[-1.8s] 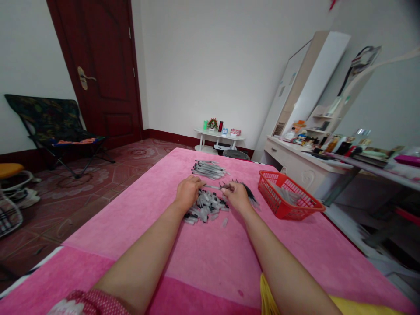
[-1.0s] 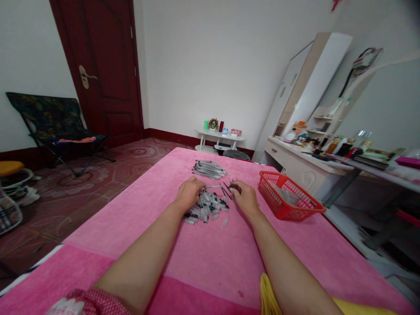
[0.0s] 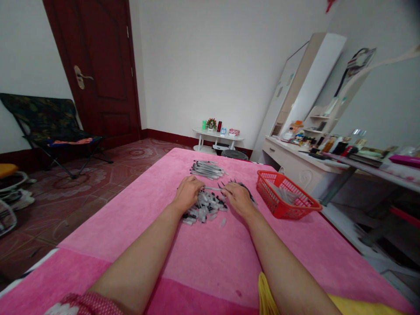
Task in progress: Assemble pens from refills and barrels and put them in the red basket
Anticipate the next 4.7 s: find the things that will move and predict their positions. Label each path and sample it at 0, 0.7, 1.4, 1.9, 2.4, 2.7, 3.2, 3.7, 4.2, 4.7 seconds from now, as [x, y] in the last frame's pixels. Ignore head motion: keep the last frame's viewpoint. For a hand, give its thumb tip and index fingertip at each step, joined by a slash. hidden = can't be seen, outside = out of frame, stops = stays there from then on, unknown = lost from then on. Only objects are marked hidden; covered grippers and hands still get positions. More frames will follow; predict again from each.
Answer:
clear pen barrel: [207, 187] [197, 181] [200, 182] [212, 183] [264, 175] hidden hidden hidden hidden hidden
clear pen barrel: hidden hidden hidden hidden hidden hidden [204, 177] [208, 179] [206, 182] [203, 186]
black pen refill: [213, 188] [240, 183] hidden hidden hidden hidden hidden hidden hidden hidden
left hand: [200, 188]/[204, 190] [192, 184]/[195, 183] [195, 183]/[199, 182] [205, 184]/[208, 180] [180, 180]/[182, 177] [181, 181]/[183, 177] [181, 180]/[184, 177] [183, 180]/[185, 178] [206, 186]/[213, 181] [204, 190]/[207, 192]
right hand: [223, 190]/[223, 195] [247, 182]/[245, 185] [238, 192]/[236, 189] [225, 188]/[224, 190] [257, 176]/[257, 172] [218, 184]/[214, 179] [211, 184]/[211, 183] [218, 186]/[215, 183] [213, 185]/[213, 185] [210, 189]/[210, 192]

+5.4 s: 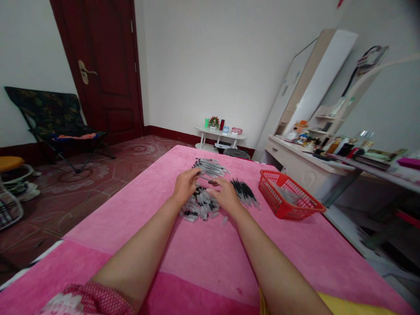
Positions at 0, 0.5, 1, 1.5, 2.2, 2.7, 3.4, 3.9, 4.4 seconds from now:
clear pen barrel: [202, 176] [198, 173] [200, 176] [200, 178] [199, 177] [200, 178] [191, 174] [187, 173] [187, 173]
black pen refill: hidden hidden hidden hidden hidden hidden [205, 180] [212, 181] [241, 187]
left hand: [200, 176]/[204, 174] [195, 168]/[193, 169] [197, 169]/[194, 170] [199, 170]/[195, 171] [198, 170]/[195, 171] [199, 171]/[197, 171] [190, 167]/[188, 171] [185, 165]/[183, 170] [186, 166]/[184, 171]
right hand: [209, 189]/[208, 183] [214, 179]/[212, 188] [213, 182]/[213, 189] [212, 184]/[213, 189] [212, 184]/[212, 188] [212, 187]/[213, 187] [213, 190]/[213, 188] [220, 191]/[225, 194] [247, 193]/[246, 190]

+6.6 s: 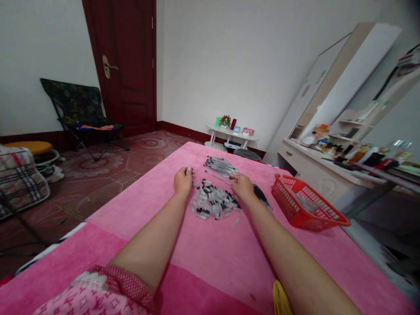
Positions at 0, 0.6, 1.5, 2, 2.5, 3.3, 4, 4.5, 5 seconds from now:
clear pen barrel: [219, 177] [216, 170] [205, 163] [219, 181] stops
left hand: [191, 168]/[193, 170] [212, 167]/[215, 166] [207, 168]/[207, 167] [214, 181]/[218, 179] [213, 181]/[216, 180] stops
right hand: [233, 183]/[229, 179] [224, 179]/[221, 185] [220, 188]/[221, 185] [234, 179]/[232, 191] [233, 183]/[232, 190] [232, 186]/[232, 184] [234, 189]/[232, 187] stops

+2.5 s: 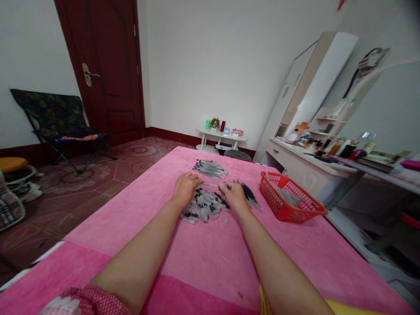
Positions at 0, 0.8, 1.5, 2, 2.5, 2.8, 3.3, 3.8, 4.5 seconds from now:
clear pen barrel: [206, 184] [207, 183] [207, 185] [207, 185] [206, 185] [207, 186] [197, 179] [212, 183] [273, 174]
black pen refill: hidden hidden hidden hidden hidden [214, 188] [238, 182] hidden hidden
left hand: [200, 184]/[204, 183] [199, 185]/[203, 183] [200, 186]/[203, 185] [200, 185]/[204, 185] [199, 185]/[203, 184] [200, 185]/[204, 184] [191, 182]/[196, 179] [210, 186]/[216, 184] [182, 177]/[184, 174]
right hand: [219, 184]/[220, 191] [219, 188]/[219, 185] [221, 189]/[220, 188] [221, 187]/[220, 190] [218, 189]/[218, 190] [222, 192]/[223, 195] [249, 186]/[252, 191] [219, 189]/[218, 192] [268, 175]/[268, 173]

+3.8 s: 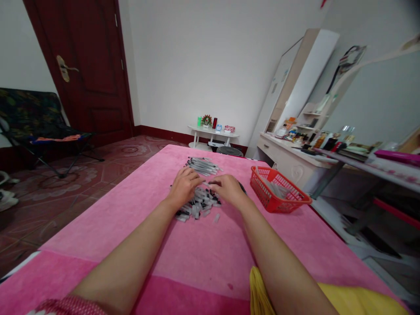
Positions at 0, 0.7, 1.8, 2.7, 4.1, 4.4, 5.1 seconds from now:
clear pen barrel: [202, 180] [262, 168] hidden hidden hidden hidden hidden
clear pen barrel: hidden hidden hidden hidden [190, 171] [191, 170] [179, 169]
left hand: [200, 183]/[207, 181] [172, 175]/[174, 172] [176, 177]/[177, 176] [176, 178]/[177, 176] [191, 170]/[194, 168] [193, 172]/[194, 172] [186, 170]/[186, 171]
right hand: [210, 186]/[209, 188] [257, 169]/[257, 167] unknown

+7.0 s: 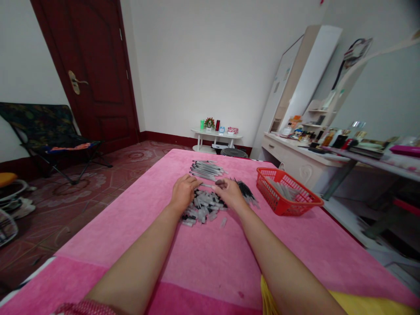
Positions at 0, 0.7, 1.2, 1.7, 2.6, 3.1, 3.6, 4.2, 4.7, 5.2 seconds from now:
clear pen barrel: [205, 182] [204, 185] [204, 185] [202, 184] [199, 175] [177, 177] [196, 176] [261, 166] hidden hidden
black pen refill: hidden hidden hidden hidden [208, 181] [234, 178] hidden hidden hidden hidden
left hand: [196, 186]/[204, 183] [195, 187]/[204, 184] [194, 187]/[202, 184] [194, 187]/[201, 184] [199, 171]/[201, 171] [177, 171]/[179, 174] [198, 172]/[199, 176] [179, 171]/[182, 173] [179, 176]/[181, 177] [180, 176]/[181, 177]
right hand: [215, 189]/[215, 188] [214, 188]/[215, 192] [218, 194]/[217, 190] [219, 190]/[220, 195] [212, 190]/[213, 189] [242, 179]/[240, 178] [230, 181]/[233, 186] [262, 172]/[262, 171] [232, 189]/[223, 186] [236, 192]/[231, 189]

